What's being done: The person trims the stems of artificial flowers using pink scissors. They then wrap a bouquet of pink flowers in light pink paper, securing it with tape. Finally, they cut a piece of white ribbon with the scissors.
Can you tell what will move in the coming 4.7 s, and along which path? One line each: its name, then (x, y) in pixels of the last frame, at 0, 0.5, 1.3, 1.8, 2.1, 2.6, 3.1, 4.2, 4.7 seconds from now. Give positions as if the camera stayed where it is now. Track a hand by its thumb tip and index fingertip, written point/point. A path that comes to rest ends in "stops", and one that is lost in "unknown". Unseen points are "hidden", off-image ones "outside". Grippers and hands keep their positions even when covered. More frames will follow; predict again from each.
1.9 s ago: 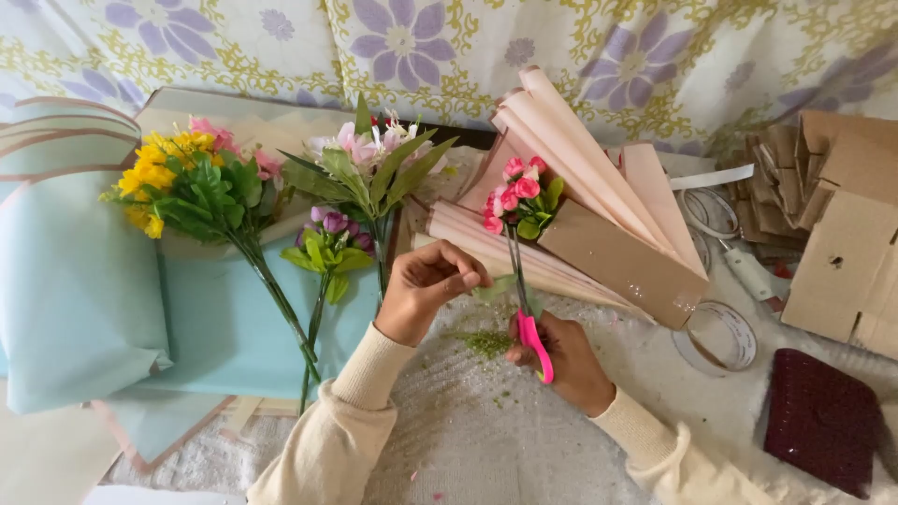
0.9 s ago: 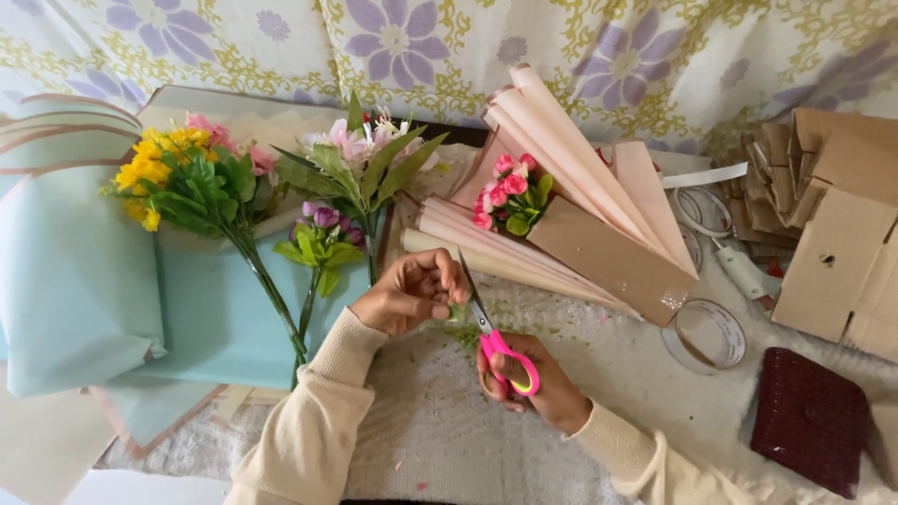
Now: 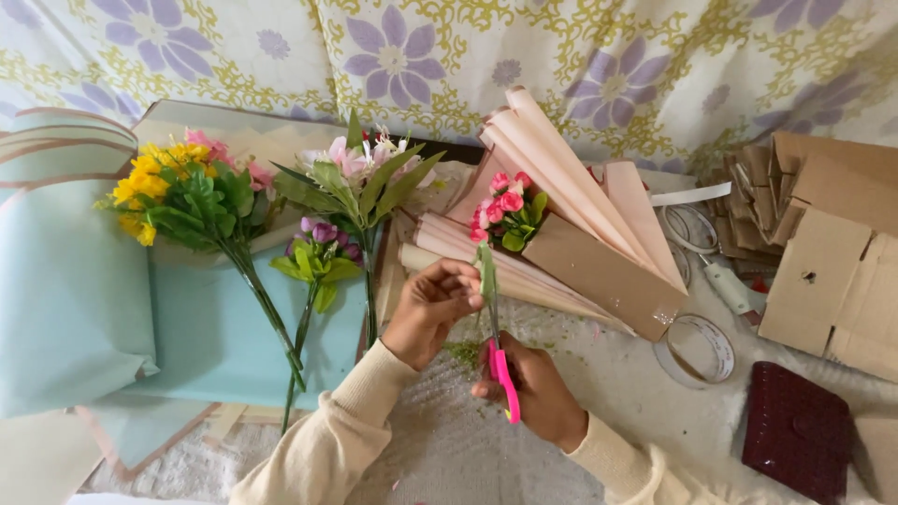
pink-handled scissors: (497, 346) (501, 348) (502, 338) stops
small green artificial leaf: (485, 272) (482, 274) (487, 276) (481, 268) (481, 269) (483, 274) (492, 291) (494, 311) (490, 304)
left hand: (481, 301)/(477, 280) (483, 299)/(478, 293) (490, 305)/(482, 301) (490, 303)/(484, 297) (487, 297)/(486, 299) (485, 299)/(482, 304) (493, 310)/(489, 318) (488, 330)/(474, 332) (484, 328)/(462, 328)
right hand: (467, 386)/(482, 371) (472, 390)/(485, 363) (479, 385)/(499, 364) (473, 375)/(512, 361) (475, 370)/(511, 352) (479, 379)/(502, 353) (477, 381)/(506, 359) (472, 377)/(492, 365) (476, 375)/(497, 362)

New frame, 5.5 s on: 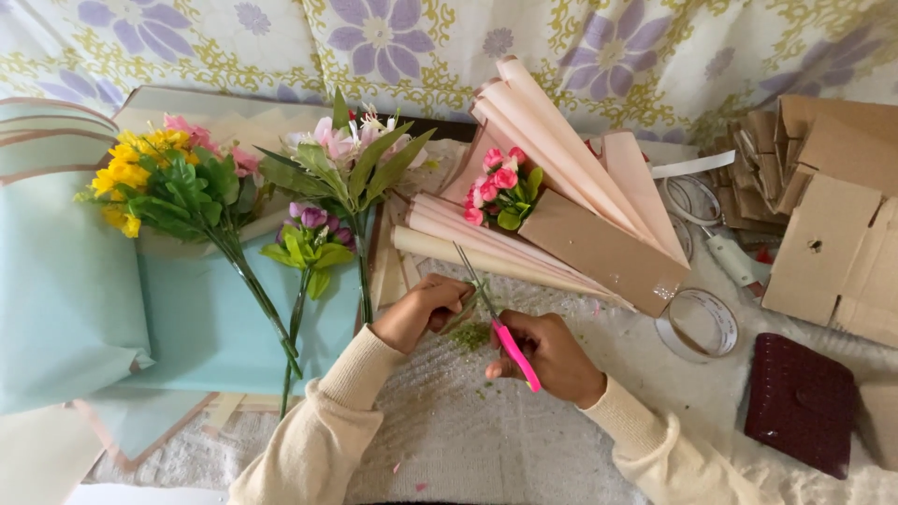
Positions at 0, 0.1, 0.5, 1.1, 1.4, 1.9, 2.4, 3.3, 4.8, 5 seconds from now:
small green artificial leaf: (473, 296) (471, 296) (475, 277) (480, 269) (483, 269) (483, 268) (479, 268) (490, 290) (479, 279) (484, 299)
left hand: (461, 308)/(438, 307) (459, 308)/(436, 310) (460, 284)/(455, 304) (474, 273)/(476, 274) (481, 280)/(480, 279) (485, 281)/(478, 283) (480, 278)/(477, 284) (494, 290)/(488, 300) (483, 278)/(483, 281) (484, 283)/(479, 284)

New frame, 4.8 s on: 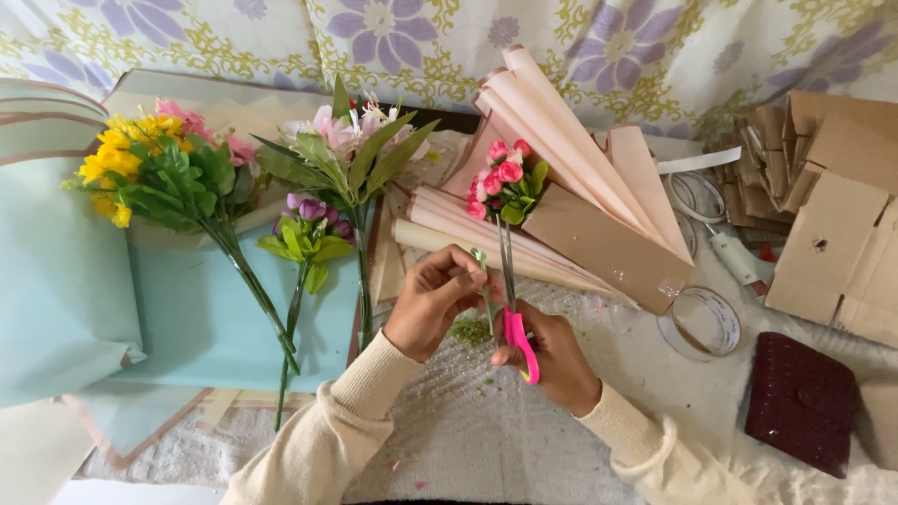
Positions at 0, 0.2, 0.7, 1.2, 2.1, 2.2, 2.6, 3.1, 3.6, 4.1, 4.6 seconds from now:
pink-handled scissors: (512, 309) (509, 310) (497, 325) (499, 324) (497, 321) (496, 319) (503, 319) stops
small green artificial leaf: (483, 276) (488, 297) (474, 274) (477, 268) (477, 264) (476, 262) (486, 267) (492, 269) (492, 268) (487, 268) (490, 286)
left hand: (487, 275)/(487, 278) (488, 281)/(483, 281) (468, 268)/(464, 260) (481, 278)/(474, 275) (478, 275)/(472, 273) (478, 276)/(472, 271) (488, 283)/(484, 282) (487, 285)/(486, 281) (490, 285)/(490, 283) (486, 283)/(487, 282) (487, 284)/(483, 285)
right hand: (485, 355)/(499, 339) (482, 358)/(496, 339) (477, 379)/(492, 353) (479, 372)/(492, 351) (477, 373)/(494, 349) (478, 372)/(499, 349) stops

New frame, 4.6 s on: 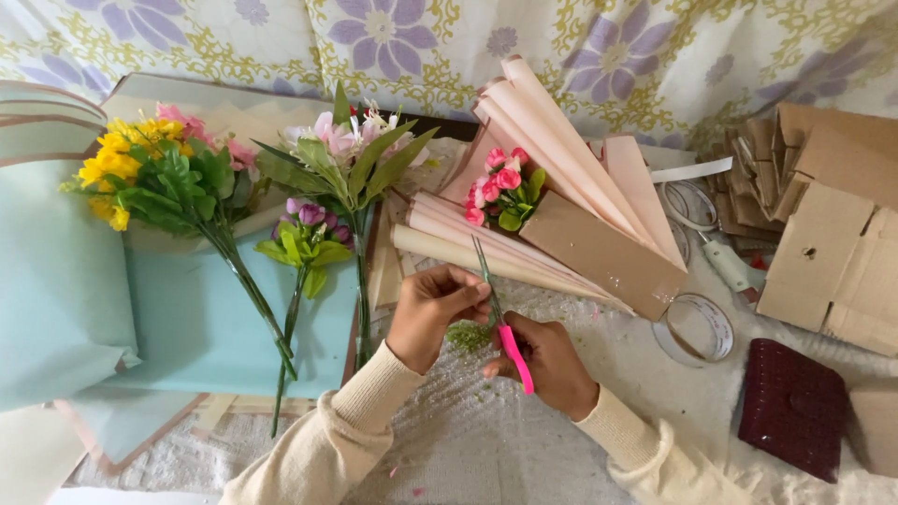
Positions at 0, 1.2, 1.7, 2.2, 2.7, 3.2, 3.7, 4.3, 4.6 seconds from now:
left hand: (486, 289)/(482, 290) (491, 296)/(488, 303) (491, 294)/(489, 295) (500, 304)/(491, 298) (505, 311)/(495, 305) (479, 281)/(483, 282) (456, 266)/(454, 264) (455, 266)/(474, 250) (448, 265)/(478, 243)
right hand: (482, 372)/(503, 351) (481, 372)/(496, 349) (483, 360)/(502, 343) (486, 365)/(499, 338) stops

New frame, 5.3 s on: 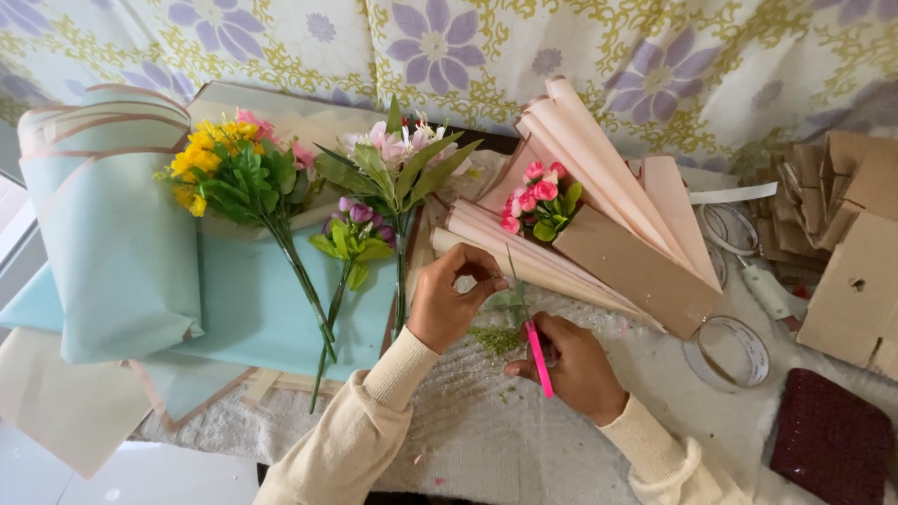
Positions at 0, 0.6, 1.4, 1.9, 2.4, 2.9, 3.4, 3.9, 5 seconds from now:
pink-handled scissors: (528, 321) (533, 317) (540, 311) (555, 306) (584, 295) (573, 298) (575, 303) (574, 301) (542, 313)
small green artificial leaf: (502, 302) (513, 301) (519, 314) (520, 307) (520, 307) (522, 305) (527, 307) (526, 302) (530, 298)
left hand: (509, 282)/(494, 271) (517, 301)/(515, 294) (517, 295)/(509, 289) (500, 276)/(503, 257) (509, 309)/(516, 301) (508, 298)/(508, 294) (519, 317)/(520, 290) (518, 304)/(524, 289) (532, 307)/(527, 294)
right hand: (506, 369)/(530, 346) (508, 354)/(538, 322) (519, 338)/(545, 320) (521, 341)/(554, 294) (546, 324)/(568, 298) (540, 324)/(559, 303) (540, 322)/(559, 300) (537, 324)/(559, 301) (515, 357)/(540, 328)

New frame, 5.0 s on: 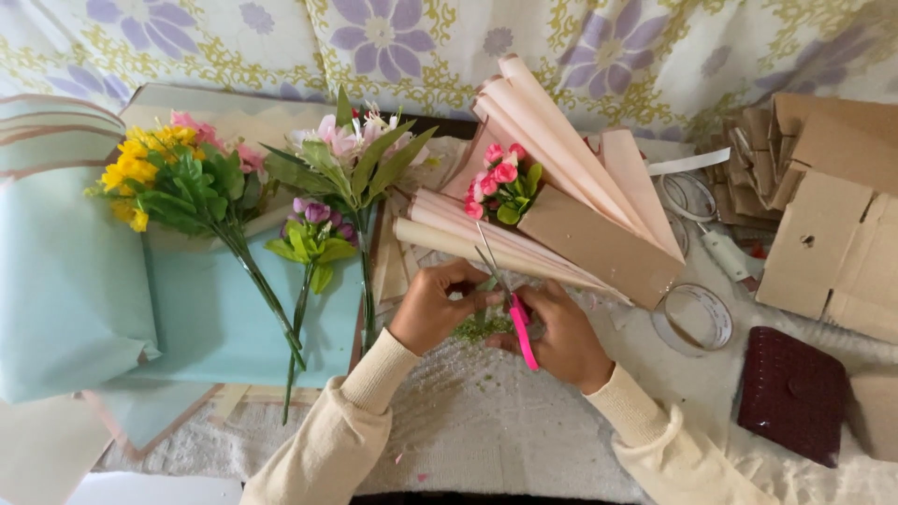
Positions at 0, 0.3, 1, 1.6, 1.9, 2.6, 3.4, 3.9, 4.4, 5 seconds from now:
left hand: (499, 295)/(494, 281) (498, 301)/(492, 283) (494, 296)/(485, 276) (495, 294)/(485, 271) (494, 299)/(480, 268) (497, 299)/(488, 286) stops
right hand: (488, 346)/(511, 313) (485, 346)/(519, 322) (487, 341)/(521, 328) (489, 346)/(515, 326) (494, 366)/(504, 338) (489, 353)/(514, 334) (486, 364)/(506, 334) (486, 358)/(516, 331) (483, 359)/(506, 330) (486, 353)/(514, 326)

